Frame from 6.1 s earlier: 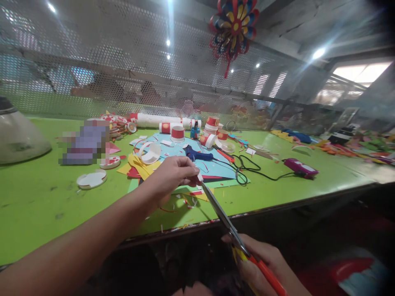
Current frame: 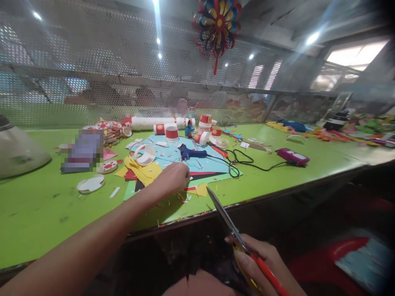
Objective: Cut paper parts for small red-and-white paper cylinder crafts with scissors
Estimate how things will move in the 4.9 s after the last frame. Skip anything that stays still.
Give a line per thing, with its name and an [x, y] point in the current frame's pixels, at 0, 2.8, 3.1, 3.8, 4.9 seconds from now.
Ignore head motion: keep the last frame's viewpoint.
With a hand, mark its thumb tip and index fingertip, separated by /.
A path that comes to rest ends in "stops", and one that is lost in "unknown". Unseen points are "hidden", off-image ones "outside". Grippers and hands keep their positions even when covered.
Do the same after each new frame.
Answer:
large scissors with red and yellow handles: [237, 237] [224, 217] [227, 214] [221, 216] [220, 217]
small white paper strip: hidden [187, 158] [193, 163] [196, 167] [195, 167]
left hand: [186, 180]/[187, 184] [191, 153]/[185, 156] [195, 160]/[190, 162] [198, 163]/[193, 166] [198, 163]/[192, 167]
right hand: [235, 250]/[225, 249] [222, 231]/[215, 227] [224, 233]/[216, 214] [216, 226]/[208, 221] [214, 228]/[208, 224]

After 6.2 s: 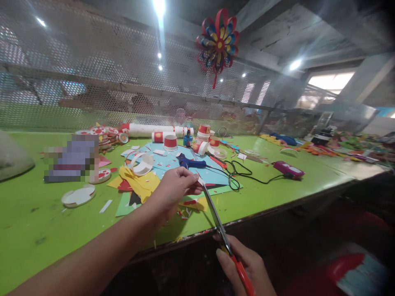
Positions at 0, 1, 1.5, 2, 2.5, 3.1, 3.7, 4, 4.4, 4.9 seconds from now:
large scissors with red and yellow handles: [224, 236] [224, 236] [223, 237] [224, 238] [225, 238] [224, 239] [234, 245] [235, 246] [236, 247] [236, 251]
small white paper strip: [201, 180] [200, 180] [201, 182] [201, 183] [200, 182] [199, 180] [201, 188] stops
left hand: [200, 176]/[195, 180] [199, 176]/[195, 180] [201, 177]/[195, 181] [203, 177]/[195, 181] [204, 178]/[195, 182] [202, 176]/[194, 180] [204, 184]/[195, 184] [203, 184]/[195, 184] [203, 185]/[196, 186] [203, 188]/[197, 188]
right hand: [217, 251]/[208, 240] [217, 252]/[208, 240] [217, 252]/[208, 240] [217, 251]/[208, 241] [218, 250]/[209, 244] [219, 254]/[208, 244] [231, 259]/[218, 258] [233, 261]/[218, 259] [235, 261]/[219, 258] [234, 265]/[219, 261]

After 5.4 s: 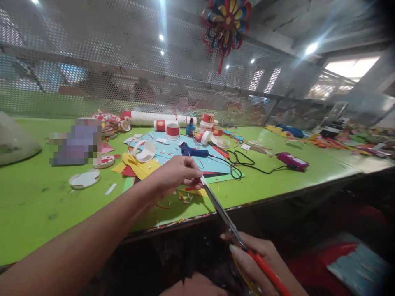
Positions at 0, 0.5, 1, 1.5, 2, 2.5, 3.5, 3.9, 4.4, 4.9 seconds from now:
large scissors with red and yellow handles: [236, 234] [235, 234] [238, 235] [234, 229] [232, 228] [230, 228] [228, 228] [228, 228] [228, 229] [233, 229]
left hand: [206, 177]/[198, 174] [205, 176]/[199, 175] [205, 171]/[197, 171] stops
right hand: [231, 246]/[221, 245] [231, 245]/[223, 247] [237, 252]/[225, 246] [230, 246]/[220, 237] [226, 240]/[217, 231] [223, 239]/[215, 231] [223, 241]/[215, 230] [222, 241]/[214, 231] [224, 246]/[214, 230] [230, 252]/[218, 235]

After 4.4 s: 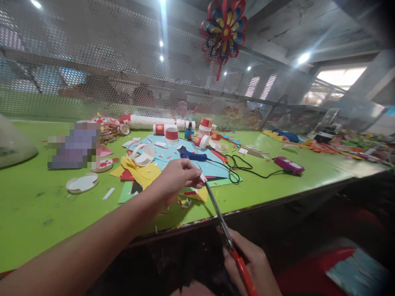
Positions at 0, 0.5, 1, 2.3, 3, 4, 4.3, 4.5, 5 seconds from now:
large scissors with red and yellow handles: [226, 234] [232, 234] [234, 237] [236, 241] [230, 244] [232, 232] [231, 231] [231, 231] [226, 234]
small white paper strip: [203, 178] [204, 179] [204, 182] [203, 186] [203, 183] [205, 178] [204, 176] stops
left hand: [204, 173]/[197, 175] [206, 174]/[198, 176] [207, 177]/[198, 178] [206, 182]/[200, 182] [204, 178]/[199, 177] [207, 172]/[199, 173] [205, 170]/[199, 173] stops
right hand: [223, 251]/[213, 235] [229, 257]/[217, 240] [229, 256]/[218, 243] [230, 258]/[222, 252] [232, 267]/[222, 263] [230, 249]/[219, 238] [227, 247]/[218, 236] [227, 246]/[218, 236] [223, 249]/[214, 242]

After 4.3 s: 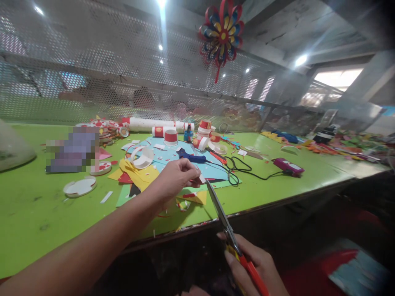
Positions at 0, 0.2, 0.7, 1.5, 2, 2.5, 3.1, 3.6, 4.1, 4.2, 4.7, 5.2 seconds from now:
large scissors with red and yellow handles: [230, 234] [230, 234] [225, 238] [229, 236] [226, 235] [225, 234] [239, 190] [209, 171] [210, 174] [209, 175] [214, 173] [214, 173]
small white paper strip: [202, 178] [202, 178] [201, 178] [202, 177] [202, 177] [202, 176] [187, 164] [189, 160] [198, 167] [198, 168] [204, 173] [206, 179]
left hand: [204, 173]/[197, 175] [203, 171]/[197, 175] [203, 171]/[196, 175] [204, 171]/[197, 175] [204, 171]/[196, 174] [205, 171]/[196, 175] [189, 157]/[186, 161] [191, 156]/[185, 162] [198, 162]/[193, 168] [199, 162]/[193, 167] [206, 167]/[199, 173] [208, 172]/[201, 178]
right hand: [226, 251]/[217, 239] [226, 250]/[217, 240] [222, 253]/[213, 246] [225, 252]/[216, 245] [224, 254]/[215, 245] [223, 253]/[213, 243] [232, 202]/[230, 189] [214, 179]/[213, 172] [215, 184]/[211, 175] [217, 185]/[211, 175] [211, 181]/[205, 186] [209, 186]/[205, 194]

